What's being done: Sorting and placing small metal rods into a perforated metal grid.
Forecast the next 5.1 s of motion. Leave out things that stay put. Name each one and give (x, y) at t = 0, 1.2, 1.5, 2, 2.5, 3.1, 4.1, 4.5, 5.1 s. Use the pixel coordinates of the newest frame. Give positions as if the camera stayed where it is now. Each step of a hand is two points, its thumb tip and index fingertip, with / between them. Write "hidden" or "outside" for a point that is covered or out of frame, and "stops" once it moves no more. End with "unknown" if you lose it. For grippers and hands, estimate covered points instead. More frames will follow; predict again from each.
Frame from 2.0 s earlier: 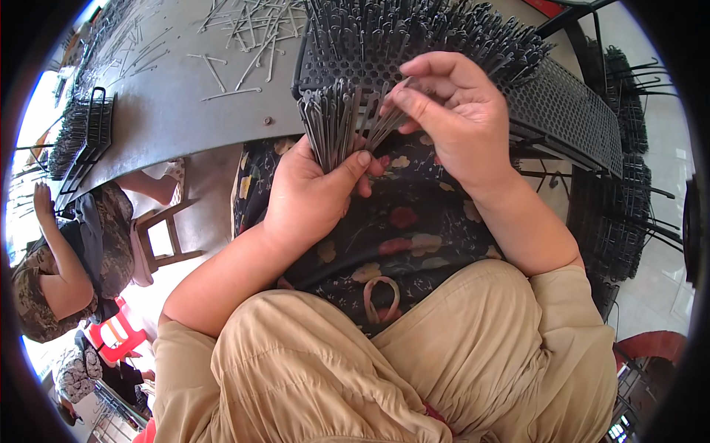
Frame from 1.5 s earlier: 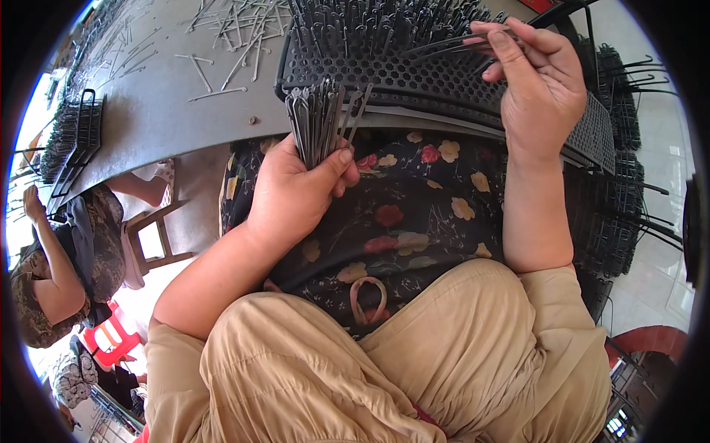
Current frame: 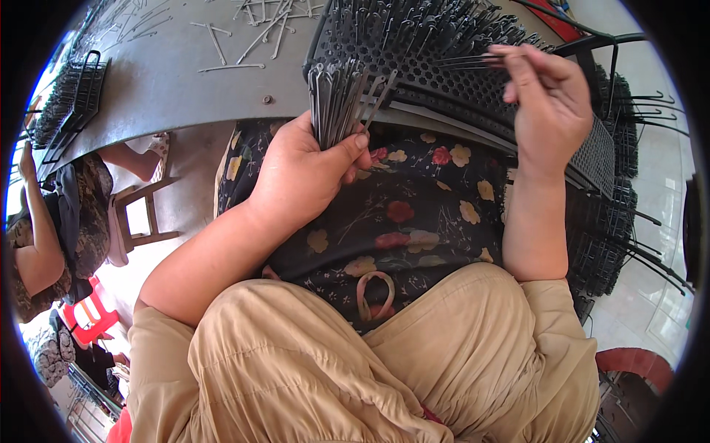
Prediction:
large bundle of metal rods: (336, 104) (336, 106) (333, 106) (333, 105) (389, 91) (364, 93) (363, 94) (365, 93) (387, 108)
small bunch of metal rods: (475, 61) (445, 45) hidden hidden hidden hidden hidden hidden hidden
small bunch of metal rods: hidden hidden hidden hidden (459, 106) (513, 73) (483, 44) hidden hidden
left hand: (365, 138)/(362, 137) (368, 139)/(367, 142) (366, 138)/(363, 140) (367, 137)/(366, 140) (425, 136)/(424, 136) (397, 129)/(394, 134) (394, 127)/(392, 132) (393, 127)/(391, 130) (417, 144)/(416, 143)
right hand: (517, 61)/(523, 49) (481, 68)/(487, 58) (460, 40)/(454, 7) (473, 46)/(470, 18) (486, 83)/(486, 59) (543, 73)/(553, 66) (499, 47)/(502, 31) (495, 52)/(500, 47) (448, 112)/(450, 74)

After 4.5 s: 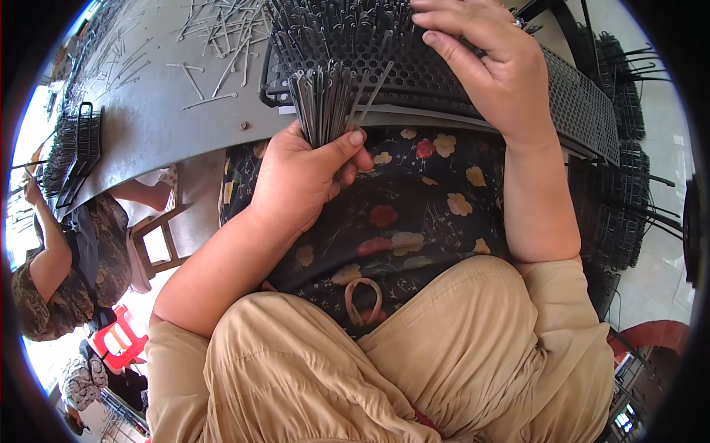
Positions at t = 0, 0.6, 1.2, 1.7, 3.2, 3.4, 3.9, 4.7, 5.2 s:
large bundle of metal rods: (324, 105) (343, 116) (345, 114) (352, 119) (334, 115) (336, 119) (329, 112) (337, 116) (335, 113)
small bunch of metal rods: hidden (394, 119) (487, 56) (458, 47) hidden hidden hidden hidden hidden
small bunch of metal rods: hidden hidden hidden hidden (391, 114) (392, 119) (422, 109) (487, 64) (472, 47)
left hand: (357, 132)/(357, 136) (380, 146)/(381, 145) (377, 147)/(375, 145) (378, 153)/(378, 146) (371, 143)/(371, 134) (374, 145)/(374, 135) (369, 140)/(370, 137) (371, 144)/(370, 144) (370, 139)/(369, 142)
right hand: (434, 32)/(437, 24) (402, 107)/(395, 68) (525, 51)/(529, 37) (474, 34)/(482, 26) (400, 111)/(394, 103) (397, 118)/(392, 114) (460, 79)/(449, 73) (506, 58)/(503, 46) (485, 38)/(489, 18)

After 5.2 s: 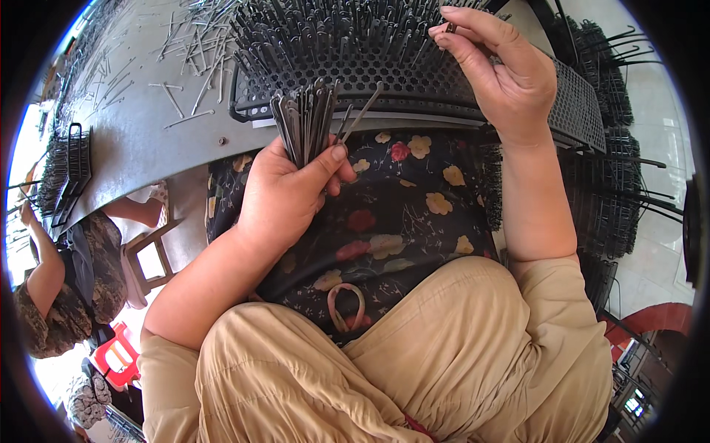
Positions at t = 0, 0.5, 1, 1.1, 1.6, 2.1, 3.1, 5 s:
large bundle of metal rods: (305, 124) (304, 122) (305, 122) (305, 121) (314, 125) (363, 109) (366, 117) (368, 119)
small bunch of metal rods: (433, 43) (452, 40) (469, 48) (467, 42) hidden hidden hidden hidden
small bunch of metal rods: hidden hidden hidden hidden hidden (441, 97) (421, 125) (431, 117)
right hand: (446, 32)/(448, 11) (465, 24)/(469, 6) (493, 30)/(505, 11) (487, 26)/(497, 7) (457, 26)/(454, 13) (467, 68)/(470, 49) (417, 130)/(414, 110) (455, 99)/(458, 66)

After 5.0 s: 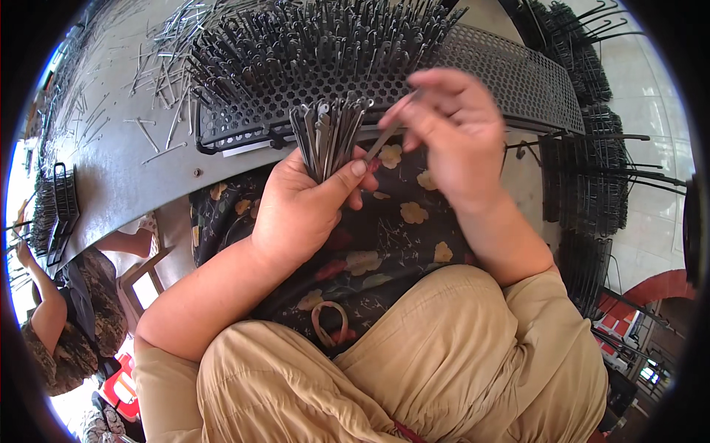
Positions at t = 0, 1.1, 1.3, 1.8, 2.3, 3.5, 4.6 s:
large bundle of metal rods: (327, 140) (329, 141) (324, 141) (322, 139) (243, 162) (191, 176) (188, 178)
small bunch of metal rods: (389, 130) (457, 61) (449, 52) (444, 52) (328, 67) (190, 107) (185, 104)
left hand: (361, 164)/(363, 156) (362, 168)/(362, 162) (356, 168)/(356, 162) (353, 167)/(355, 163) (273, 185)/(284, 173) (219, 182)/(221, 184) (217, 181)/(218, 178)
right hand: (411, 107)/(413, 72) (491, 52)/(498, 28) (469, 28)/outside (461, 47)/(455, 20) (341, 44)/(350, 2) (182, 86)/(174, 79) (198, 69)/(181, 35)

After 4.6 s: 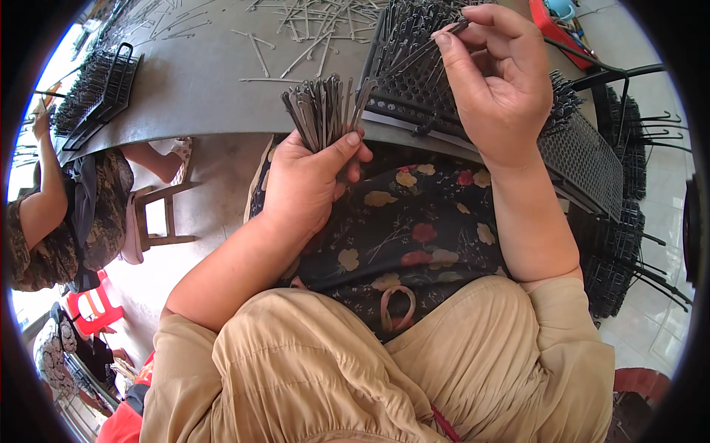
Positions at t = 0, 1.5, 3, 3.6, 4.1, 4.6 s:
large bundle of metal rods: (321, 115) (321, 114) (327, 117) (331, 118) stops
small bunch of metal rods: hidden hidden (447, 74) (442, 61) (423, 68) hidden
left hand: (356, 134)/(354, 132) (355, 136)/(353, 134) (361, 138)/(369, 137) (363, 139)/(370, 140) (364, 141)/(371, 141) (363, 138)/(369, 135)
right hand: (448, 35)/(473, 6) (416, 44)/(417, 31) (481, 63)/(483, 49) (454, 41)/(450, 19) (436, 60)/(438, 47) (418, 200)/(399, 149)

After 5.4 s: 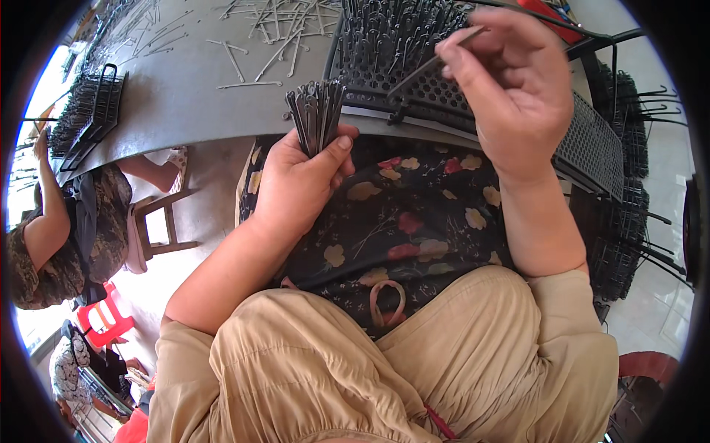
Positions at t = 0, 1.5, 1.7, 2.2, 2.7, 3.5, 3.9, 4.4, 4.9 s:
large bundle of metal rods: (316, 117) (361, 115) (358, 115) (364, 119) (363, 120) (362, 118) (350, 112) (352, 114) (369, 122)
thin metal rod: (435, 61) (453, 48) hidden hidden hidden hidden hidden hidden hidden
thin metal rod: hidden hidden hidden hidden (409, 115) (450, 67) hidden hidden hidden
thin metal rod: hidden hidden hidden hidden hidden (406, 120) (394, 109) (398, 112) (482, 69)
left hand: (345, 138)/(351, 134) (378, 138)/(382, 139) (375, 139)/(381, 142) (383, 145)/(393, 141) (383, 147)/(392, 142) (381, 144)/(389, 145) (370, 137)/(377, 134) (372, 139)/(381, 136) (389, 151)/(398, 144)
right hand: (449, 60)/(464, 35) (473, 47)/(513, 40) (442, 47)/(452, 45) (477, 53)/(504, 35) (431, 105)/(439, 70) (462, 61)/(463, 47) (445, 76)/(449, 65) (438, 75)/(436, 62) (491, 62)/(526, 44)

